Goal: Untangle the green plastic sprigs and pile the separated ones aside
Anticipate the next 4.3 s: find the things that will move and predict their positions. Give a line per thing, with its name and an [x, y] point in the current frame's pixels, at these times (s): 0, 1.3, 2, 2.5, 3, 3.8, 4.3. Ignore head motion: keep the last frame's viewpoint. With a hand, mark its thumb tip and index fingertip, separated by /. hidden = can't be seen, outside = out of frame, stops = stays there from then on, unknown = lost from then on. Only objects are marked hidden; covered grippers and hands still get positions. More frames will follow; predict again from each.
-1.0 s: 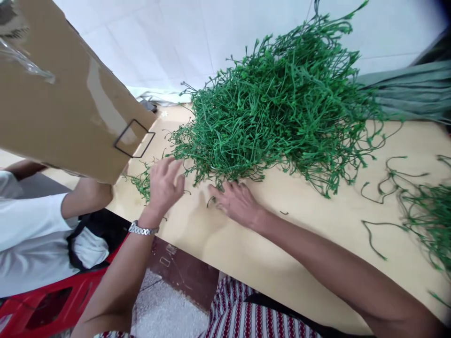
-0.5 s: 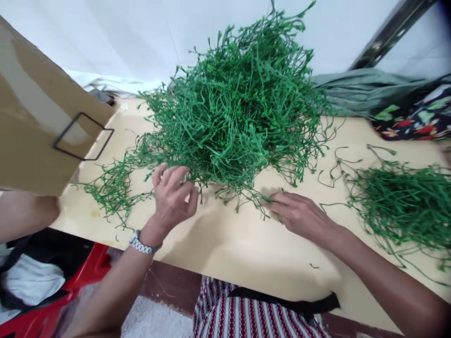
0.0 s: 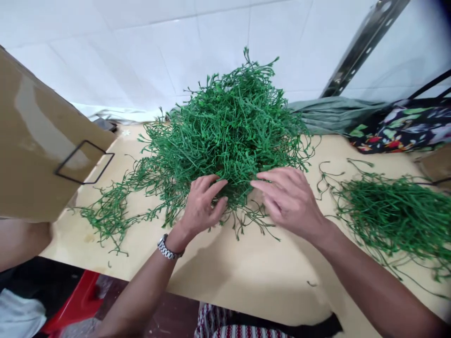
green plastic sprig: [248, 212] [298, 229] [291, 240] [286, 244] [284, 242] [283, 251] [289, 265]
left hand: [225, 198]/[228, 183] [288, 230]/[294, 235] [292, 237]/[291, 241] [294, 235]/[287, 234] [291, 243]/[283, 247] [290, 248]/[284, 256] [299, 267]/[285, 273]
right hand: [264, 193]/[250, 185] [318, 239]/[302, 220] [306, 237]/[290, 221] [284, 246]/[277, 211] [292, 243]/[287, 239] [291, 252]/[292, 258] [305, 243]/[303, 251]

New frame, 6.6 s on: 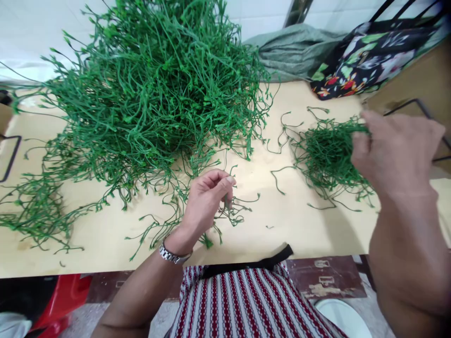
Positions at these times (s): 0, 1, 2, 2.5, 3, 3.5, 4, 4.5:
green plastic sprig: [227, 207] [233, 204] [236, 200] [242, 198] [244, 201] [237, 208] [222, 196] [245, 188]
left hand: [236, 177]/[234, 186] [244, 182]/[238, 183] [242, 186]/[235, 186] [250, 185]/[243, 185] [254, 183]/[252, 193] [247, 171]/[245, 184] [223, 147]/[221, 158] [244, 139]/[249, 155]
right hand: [357, 139]/[366, 120] [248, 201]/[244, 207] [247, 181]/[247, 180] [248, 167]/[251, 167] [249, 171]/[251, 172] [302, 139]/[313, 132] [333, 152]/[346, 113] [244, 189]/[230, 182]

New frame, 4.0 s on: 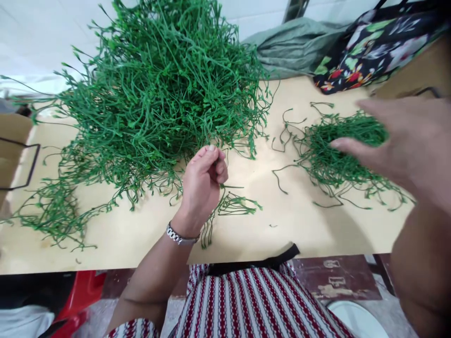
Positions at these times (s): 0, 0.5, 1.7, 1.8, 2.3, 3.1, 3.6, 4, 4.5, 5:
green plastic sprig: [221, 195] [244, 187] [253, 183] [254, 182] [261, 193] [279, 170] [284, 154] [260, 172] [262, 179] [261, 198]
left hand: [220, 148]/[219, 159] [240, 139]/[245, 154] [245, 190]/[242, 201] [246, 191]/[244, 203] [251, 194]/[255, 197] [267, 180]/[269, 187] [273, 169]/[274, 174] [261, 164]/[252, 164] [266, 180]/[261, 182] [268, 189]/[262, 194]
right hand: [333, 148]/[347, 107] [243, 188]/[230, 182] [251, 188]/[248, 190] [252, 187]/[249, 188] [255, 193]/[249, 192] [263, 158]/[257, 149] [266, 141]/[260, 132] [268, 181]/[257, 158] [273, 173]/[262, 173] [305, 152]/[294, 150]

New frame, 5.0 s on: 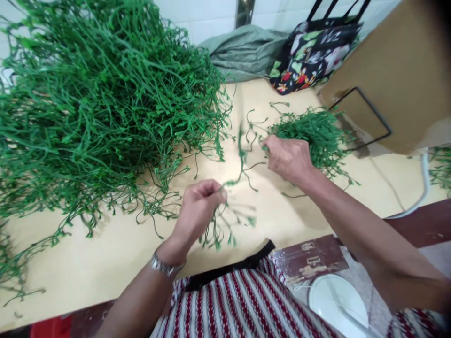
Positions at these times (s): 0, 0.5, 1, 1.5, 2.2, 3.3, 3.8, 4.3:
green plastic sprig: [227, 202] [229, 190] [231, 191] [224, 203] [225, 201] [222, 197] [214, 185] [206, 175]
left hand: [232, 192]/[227, 198] [237, 183]/[231, 187] [238, 188]/[228, 188] [232, 180]/[224, 184] [227, 176]/[219, 176] [238, 195]/[231, 200] unknown
right hand: [266, 150]/[258, 149] [229, 195]/[230, 200] [237, 182]/[234, 183] [251, 167]/[247, 172] [238, 202]/[242, 213] [259, 223]/[279, 230] [298, 177]/[301, 189] unknown

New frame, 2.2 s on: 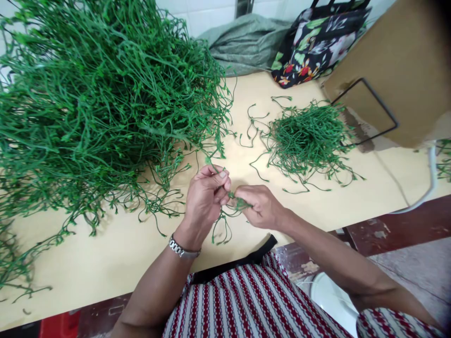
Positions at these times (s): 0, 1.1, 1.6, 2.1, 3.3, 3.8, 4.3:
green plastic sprig: [227, 199] [224, 195] [216, 183] [208, 172] [208, 180] [204, 193] [189, 230]
left hand: [230, 173]/[221, 174] [241, 193]/[234, 198] unknown
right hand: [240, 201]/[244, 211] [262, 222]/[283, 229] [303, 175]/[306, 188] unknown

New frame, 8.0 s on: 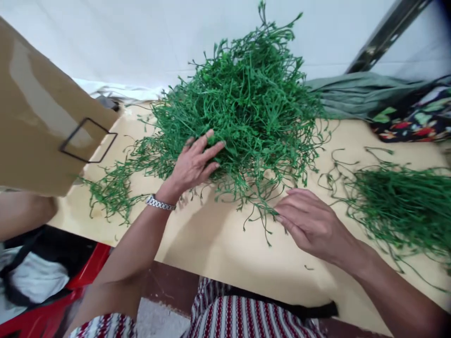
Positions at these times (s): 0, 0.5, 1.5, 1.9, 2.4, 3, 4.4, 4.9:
green plastic sprig: [259, 208] [270, 227] [389, 186] [406, 211] [342, 207] [330, 209] [337, 228] [332, 228]
left hand: [220, 165]/[223, 144] [197, 150]/[193, 128] [240, 179]/[252, 166] [273, 199]/[289, 193] [318, 227]/[326, 227] [298, 220]/[304, 223] [315, 226]/[320, 233] [323, 234]/[318, 251]
right hand: [282, 217]/[276, 218] [303, 253]/[296, 247] [362, 202]/[363, 205] [391, 218]/[386, 224] [339, 225]/[334, 231] [319, 238]/[308, 224] [330, 234]/[330, 223] [355, 216]/[342, 218]

